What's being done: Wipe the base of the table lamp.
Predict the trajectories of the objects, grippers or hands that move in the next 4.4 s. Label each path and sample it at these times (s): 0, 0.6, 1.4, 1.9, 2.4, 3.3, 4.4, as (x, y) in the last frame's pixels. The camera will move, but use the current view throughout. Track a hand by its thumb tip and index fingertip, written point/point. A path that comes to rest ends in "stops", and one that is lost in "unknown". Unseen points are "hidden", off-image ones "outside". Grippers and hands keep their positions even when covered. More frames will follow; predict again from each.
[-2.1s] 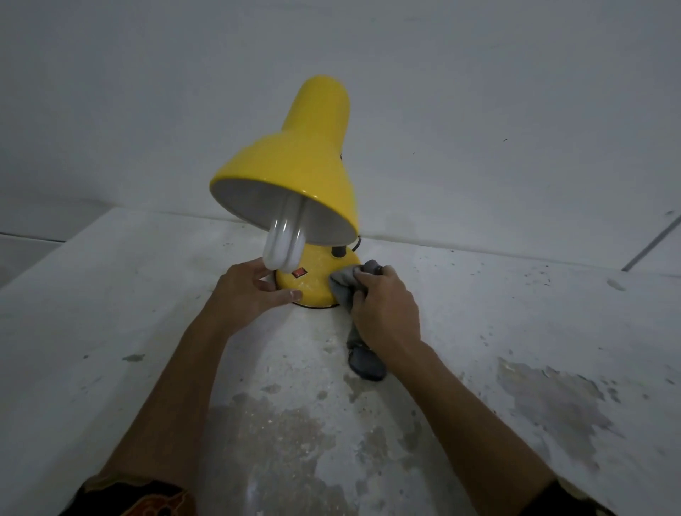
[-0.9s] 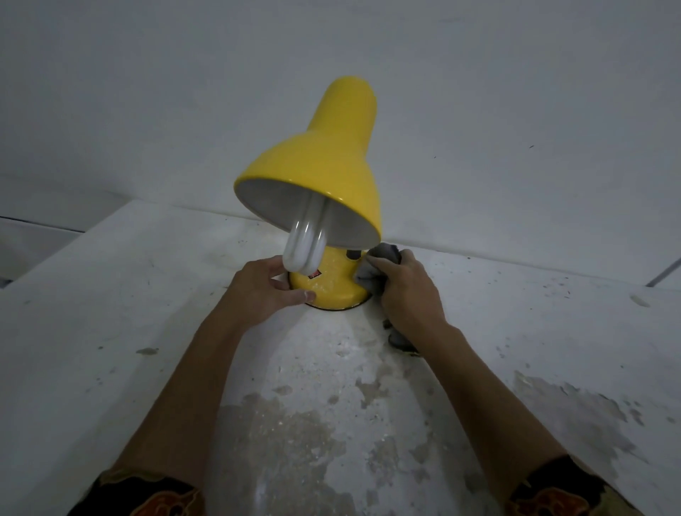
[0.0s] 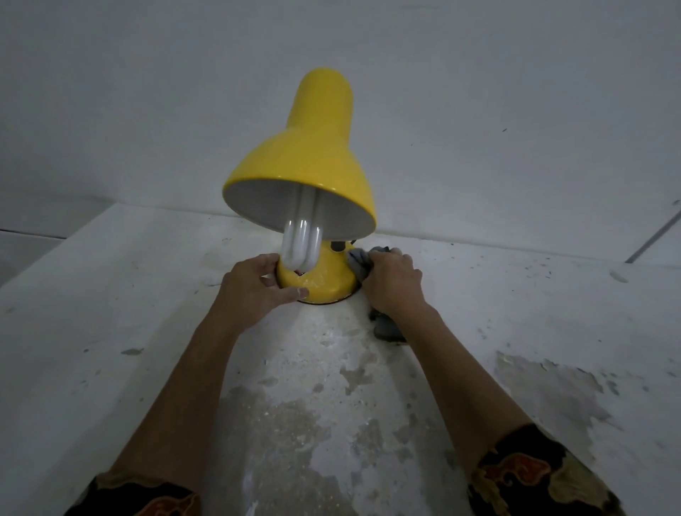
yellow gooseneck desk lamp: (310, 170) (312, 167) (323, 167) (344, 168) (353, 163) (355, 162) (379, 152)
grey and yellow cleaning cloth: (372, 289) (376, 308) (362, 317) (360, 322) (370, 302) stops
left hand: (309, 294)/(276, 282) (315, 294)/(279, 274) (321, 297)/(288, 255) (332, 296)/(284, 259) (327, 295)/(278, 255) (316, 289)/(278, 241) (322, 285)/(283, 246)
right hand: (364, 262)/(370, 267) (366, 280)/(365, 282) (343, 272)/(360, 292) (344, 283)/(354, 295) (351, 269)/(363, 282) (377, 277)/(370, 274) (380, 279)/(373, 283)

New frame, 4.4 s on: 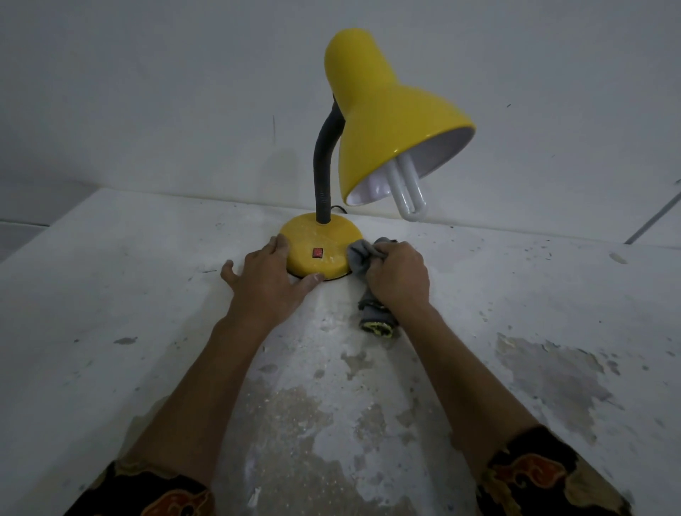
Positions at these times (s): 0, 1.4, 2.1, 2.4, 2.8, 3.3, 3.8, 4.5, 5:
yellow gooseneck desk lamp: (379, 130) (381, 129) (381, 129) (381, 129) (381, 129) (409, 130) (406, 128) (404, 130) (429, 121)
grey and yellow cleaning cloth: (369, 285) (369, 291) (344, 271) (364, 248) (357, 261) (381, 278) (352, 305) (362, 307) (352, 302)
left hand: (320, 270)/(279, 230) (314, 266)/(280, 230) (312, 266)/(279, 229) (314, 265)/(279, 231) (304, 261)/(277, 230) (315, 271)/(288, 238) (315, 272)/(289, 240) (311, 260)/(285, 228) (324, 268)/(295, 231)
right hand: (379, 263)/(373, 267) (380, 263)/(369, 255) (359, 280)/(330, 268) (361, 250)/(349, 232) (367, 270)/(350, 245) (381, 261)/(381, 268) (365, 295)/(357, 286) (368, 281)/(358, 284) (363, 283)/(357, 283)

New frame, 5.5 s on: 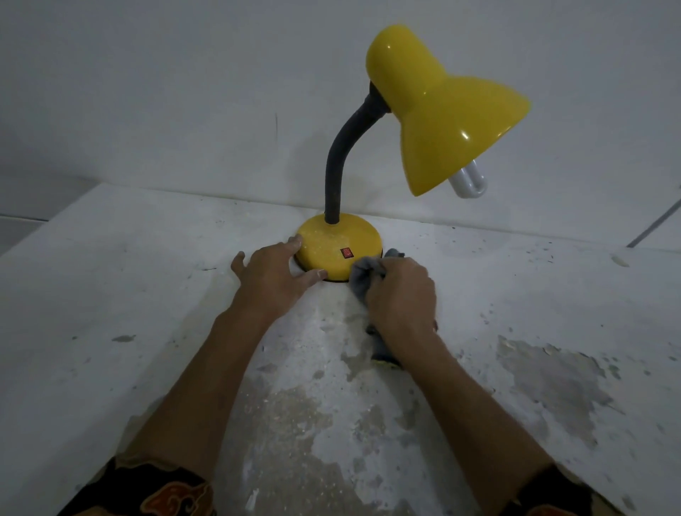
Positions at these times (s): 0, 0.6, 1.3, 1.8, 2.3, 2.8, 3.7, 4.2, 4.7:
grey and yellow cleaning cloth: (370, 296) (362, 319) (367, 289) (364, 277) (370, 273) (378, 289) (395, 268) (367, 251) (360, 243)
right hand: (385, 273)/(378, 280) (359, 276)/(353, 277) (378, 261)/(349, 249) (374, 276)/(346, 257) (381, 268)/(354, 244) (387, 287)/(352, 275) (406, 239)/(388, 218) (375, 241)/(352, 242) (362, 231)/(339, 224)

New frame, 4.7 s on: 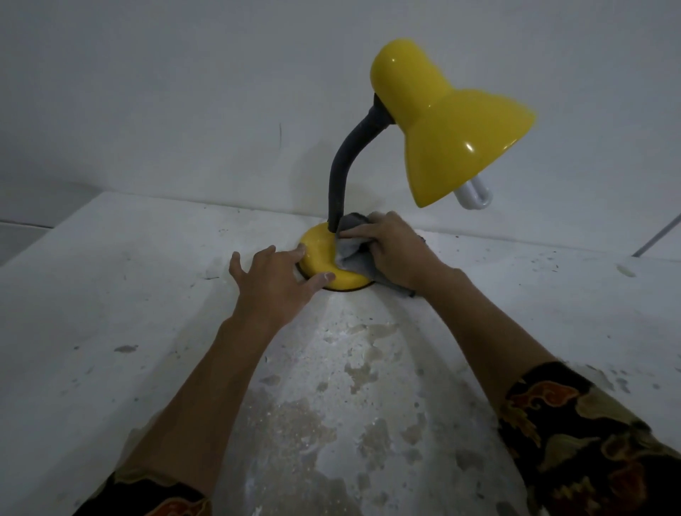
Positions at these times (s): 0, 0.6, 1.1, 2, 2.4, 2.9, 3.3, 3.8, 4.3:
yellow gooseneck desk lamp: (438, 130) (438, 130) (447, 130) (479, 120) stops
grey and yellow cleaning cloth: (364, 252) (390, 282) (378, 271) (357, 271) (405, 247) (424, 296) (404, 290) (408, 291) (424, 290)
left hand: (330, 269)/(301, 243) (330, 271)/(296, 241) (334, 272)/(305, 250) (329, 272)/(329, 272) (327, 274)/(326, 247) (325, 278)/(342, 244) (326, 277)/(342, 244) (325, 279)/(342, 243) (321, 276)/(323, 240)
right hand: (366, 240)/(342, 233) (401, 266)/(371, 251) (385, 260)/(360, 249) (352, 253)/(337, 243) (370, 243)/(369, 235) (437, 277)/(406, 258) (412, 283)/(384, 257) (414, 278)/(383, 261) (428, 270)/(404, 249)

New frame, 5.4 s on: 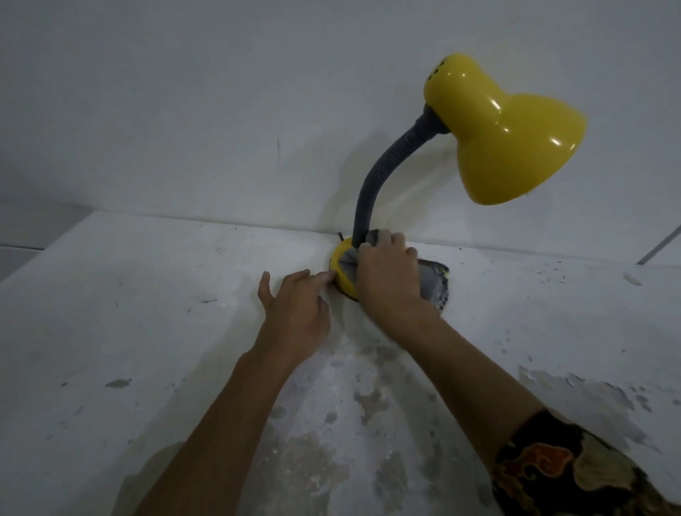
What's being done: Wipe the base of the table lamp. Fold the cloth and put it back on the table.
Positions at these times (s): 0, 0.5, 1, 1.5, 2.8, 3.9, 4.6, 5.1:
yellow gooseneck desk lamp: (487, 132) (492, 130) (492, 130) (492, 130) (492, 130) (498, 125) (484, 150) (509, 147)
grey and yellow cleaning cloth: (406, 275) (376, 260) (394, 294) (352, 283) (385, 295) (460, 292) (438, 330) (456, 387)
left hand: (314, 292)/(335, 266) (280, 278)/(304, 271) (294, 279)/(318, 272) (283, 279)/(306, 273) (290, 283)/(313, 282) (362, 242)/(358, 234) (335, 241)/(339, 233) (341, 285)/(354, 272)
right hand: (361, 255)/(366, 248) (322, 252)/(326, 245) (400, 268)/(383, 258) (356, 253)/(351, 240) (366, 309)/(362, 299) (463, 278)/(443, 266) (421, 281)/(426, 300) (452, 345)/(425, 320)

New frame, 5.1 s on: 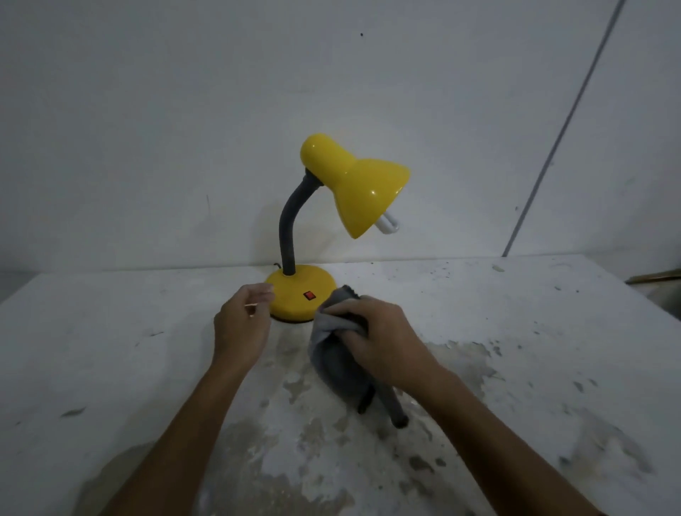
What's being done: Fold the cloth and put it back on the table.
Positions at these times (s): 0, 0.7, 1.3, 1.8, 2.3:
grey and yellow cleaning cloth: (347, 353) (431, 336) (436, 352) (437, 356) (424, 326)
left hand: (264, 298)/(274, 287) (387, 280)/(408, 290) (392, 280)/(408, 300) (403, 320)/(404, 319) (377, 334)/(371, 319)
right hand: (341, 324)/(321, 310) (428, 288)/(422, 297) (453, 256)/(452, 257) (443, 316)/(435, 319) (433, 303)/(440, 290)

